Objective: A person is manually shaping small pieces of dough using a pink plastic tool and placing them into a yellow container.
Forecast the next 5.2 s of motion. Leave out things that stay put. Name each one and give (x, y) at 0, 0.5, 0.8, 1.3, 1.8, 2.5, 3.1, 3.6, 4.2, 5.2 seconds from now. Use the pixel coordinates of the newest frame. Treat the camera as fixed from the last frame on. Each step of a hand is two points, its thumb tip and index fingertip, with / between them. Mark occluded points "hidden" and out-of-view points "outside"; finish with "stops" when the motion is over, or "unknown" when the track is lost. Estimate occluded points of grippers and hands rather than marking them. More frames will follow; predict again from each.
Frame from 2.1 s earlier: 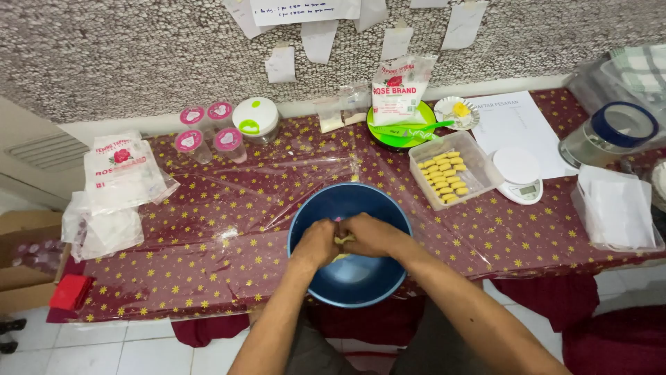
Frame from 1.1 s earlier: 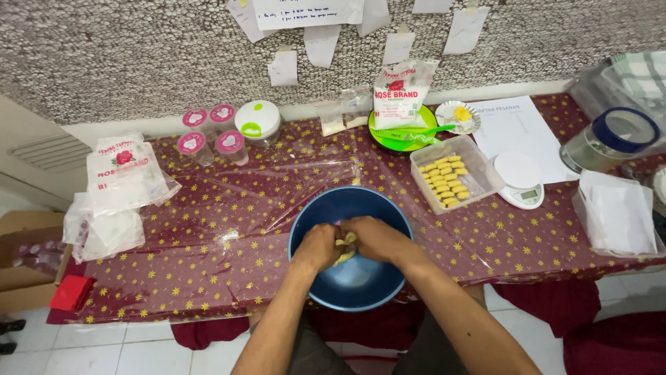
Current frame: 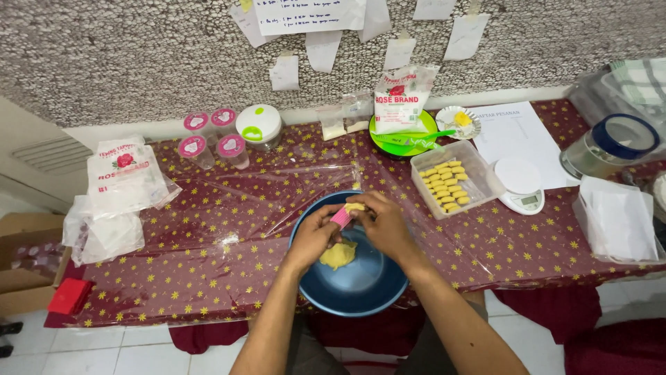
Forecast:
pink plastic shaping tool: (341, 217) (339, 217) (341, 217) (343, 212) (354, 212) (347, 215) (353, 211) (349, 211) (354, 210) (336, 226)
small piece of yellow dough: (355, 207) (351, 212) (347, 216) (346, 216) (342, 215) (343, 217) (344, 212) (345, 212) (349, 212) (346, 219)
left hand: (337, 227)/(346, 209) (337, 212)/(346, 203) (341, 218)/(349, 206) (340, 214)/(346, 202) (342, 221)/(346, 208) (343, 217)/(347, 210) (337, 214)/(338, 210) (340, 218)/(341, 205) (347, 221)/(351, 214) (351, 224)/(349, 216)
right hand: (351, 211)/(345, 201) (346, 215)/(342, 206) (345, 222)/(338, 213) (343, 219)/(343, 212) (344, 217)/(345, 208) (343, 217)/(339, 207) (339, 224)/(337, 198) (339, 222)/(340, 198) (347, 214)/(345, 202) (353, 207)/(347, 207)

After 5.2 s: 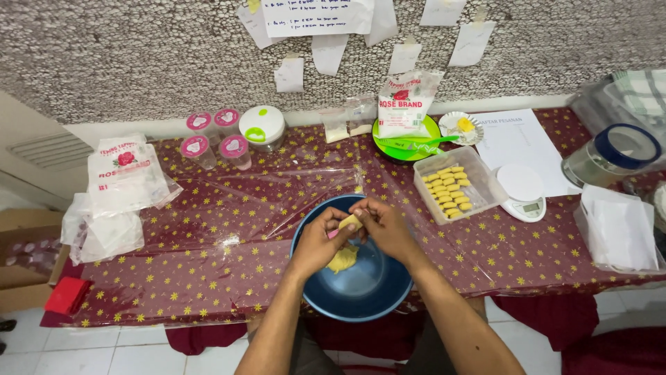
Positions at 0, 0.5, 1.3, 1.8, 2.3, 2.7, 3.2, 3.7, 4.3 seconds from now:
left hand: (355, 228)/(352, 219) (345, 218)/(351, 219) (353, 232)/(352, 221) (346, 222)/(348, 219) (349, 227)/(351, 225) stops

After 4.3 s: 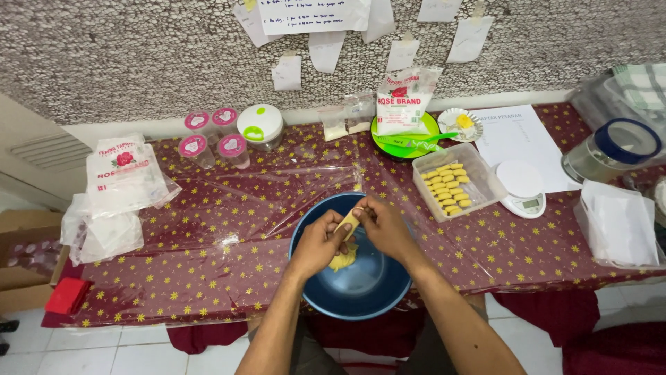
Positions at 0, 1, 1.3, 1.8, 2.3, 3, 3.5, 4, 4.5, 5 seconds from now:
pink plastic shaping tool: (346, 225) (330, 217) (333, 228) (337, 225) (340, 224) (340, 224) (341, 219) (350, 212) (352, 211) (355, 210)
small piece of yellow dough: (349, 222) (331, 207) (338, 213) (341, 212) (345, 211) (343, 212) (344, 205) (352, 204) stops
left hand: (350, 228)/(350, 229) (326, 209)/(341, 209) (330, 213)/(344, 212) (338, 214)/(345, 208) (342, 215)/(349, 208) (343, 217)/(350, 212) (342, 220)/(347, 205) (348, 234)/(349, 202) stops
right hand: (354, 213)/(353, 214) (348, 235)/(336, 229) (347, 213)/(343, 218) (348, 218)/(345, 215) (348, 216)/(347, 217) (341, 227)/(345, 222) (344, 222)/(348, 217) (345, 222)/(355, 188) (346, 225)/(356, 190) (348, 220)/(360, 192)

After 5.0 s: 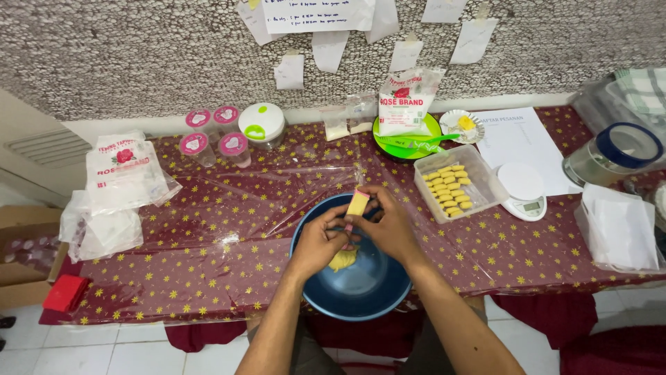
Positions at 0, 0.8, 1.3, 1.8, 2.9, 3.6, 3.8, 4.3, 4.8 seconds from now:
left hand: (349, 237)/(353, 205) (346, 235)/(353, 206) (340, 227)/(346, 204) (344, 227)/(349, 204) (337, 220)/(339, 204) (342, 224)/(344, 202) (345, 226)/(346, 204) (349, 229)/(353, 211) (345, 227)/(347, 203)
right hand: (349, 219)/(361, 191) (353, 214)/(362, 192) (346, 221)/(360, 185) (349, 217)/(359, 191) (352, 218)/(361, 188) (356, 210)/(361, 190) (356, 210)/(363, 191) (353, 214)/(366, 197) (359, 207)/(365, 196)

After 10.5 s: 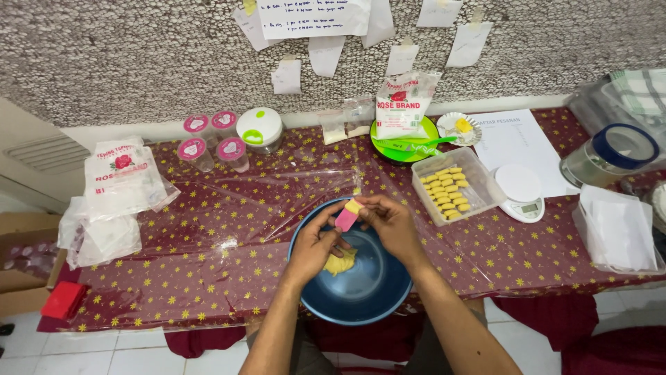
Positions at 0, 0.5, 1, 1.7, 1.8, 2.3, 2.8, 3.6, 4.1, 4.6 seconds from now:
right hand: (359, 210)/(358, 197) (360, 209)/(358, 200) (360, 207)/(360, 204) (361, 209)/(360, 213) (360, 206)/(357, 210) (358, 207)/(359, 203) (358, 213)/(354, 199) (360, 207)/(356, 203) stops

